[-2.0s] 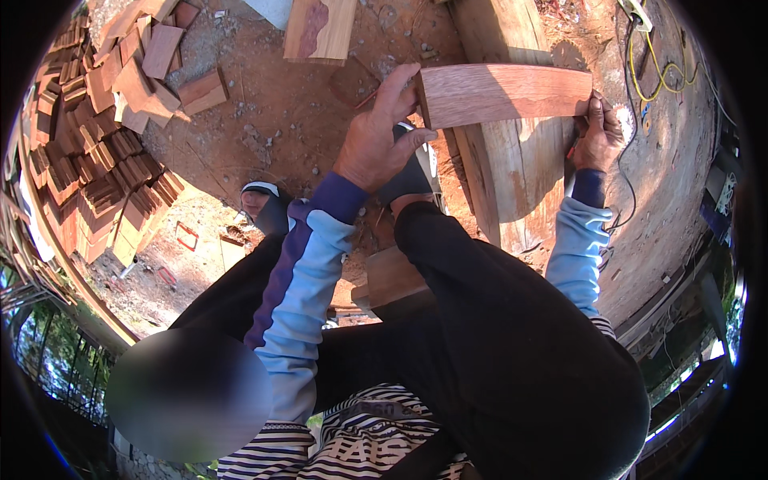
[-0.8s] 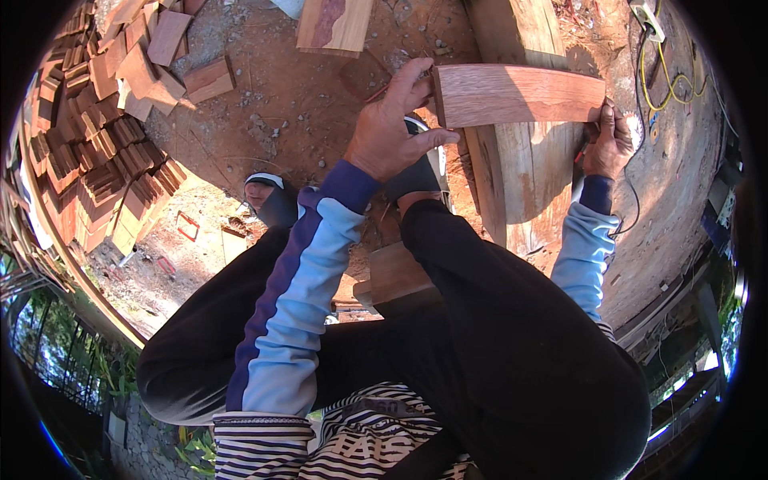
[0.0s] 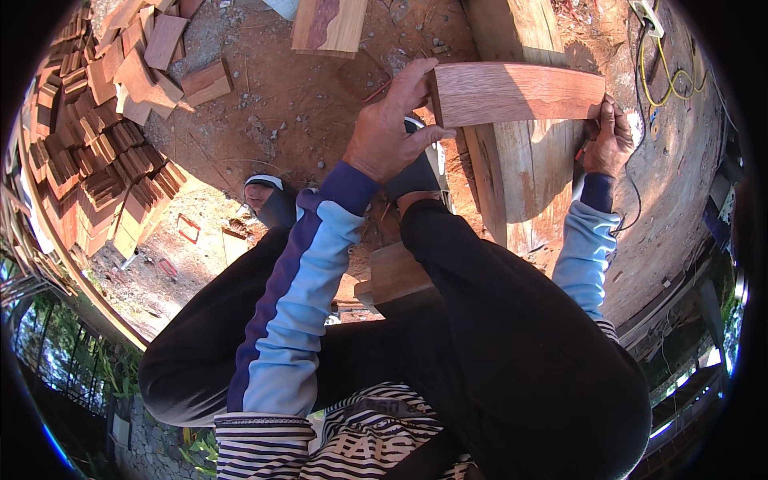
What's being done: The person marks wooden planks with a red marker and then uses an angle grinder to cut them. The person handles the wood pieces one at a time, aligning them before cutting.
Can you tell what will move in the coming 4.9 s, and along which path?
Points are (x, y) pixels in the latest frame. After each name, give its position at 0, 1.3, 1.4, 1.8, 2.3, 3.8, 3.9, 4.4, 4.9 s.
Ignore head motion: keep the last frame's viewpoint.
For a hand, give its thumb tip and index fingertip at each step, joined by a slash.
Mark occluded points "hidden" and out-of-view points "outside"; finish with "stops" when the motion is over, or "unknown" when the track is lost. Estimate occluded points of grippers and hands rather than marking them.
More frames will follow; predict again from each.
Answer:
reddish wooden plank: (521, 92) (505, 92) (518, 92) (520, 89) (530, 90) (563, 109) stops
angle grinder with toothed blade: (631, 132) (631, 132) (631, 132) (631, 132) (631, 132) (631, 196) (643, 220) (653, 371) (626, 346)
left hand: (445, 134)/(428, 61) (408, 91)/(400, 69) (418, 83)/(411, 71) (453, 96)/(440, 97) (456, 93)/(444, 64) (202, 347)/(142, 216) outside (627, 349)/(634, 299) (591, 332)/(601, 301)
right hand: (607, 105)/(605, 96) (603, 106)/(599, 95) (603, 106)/(599, 95) (600, 106)/(596, 97) (595, 102)/(589, 95) (603, 177)/(598, 171) (615, 203)/(610, 194) (620, 348)/(626, 329) (620, 316)/(620, 293)

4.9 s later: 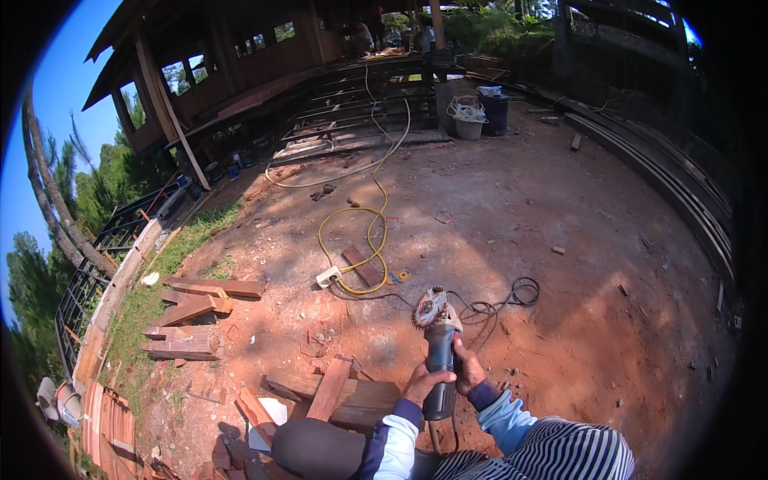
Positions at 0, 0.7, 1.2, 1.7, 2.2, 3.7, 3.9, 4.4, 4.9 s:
angle grinder with toothed blade: (439, 349) (445, 353) (441, 354) (442, 355) (423, 351) (370, 355) (368, 360) (365, 368) (366, 368)
left hand: (453, 375)/(451, 360) (469, 381)/(457, 367) (463, 381)/(454, 368) (463, 382)/(452, 368) (453, 378)/(426, 369) (346, 402)/(316, 393) stops
right hand: (459, 339)/(442, 345) (473, 332)/(452, 338) (466, 330)/(444, 340) (466, 321)/(447, 333) (424, 348)/(426, 352) (376, 369)/(380, 354) (378, 374)/(379, 356) (378, 382)/(379, 362) (380, 381)/(378, 362)

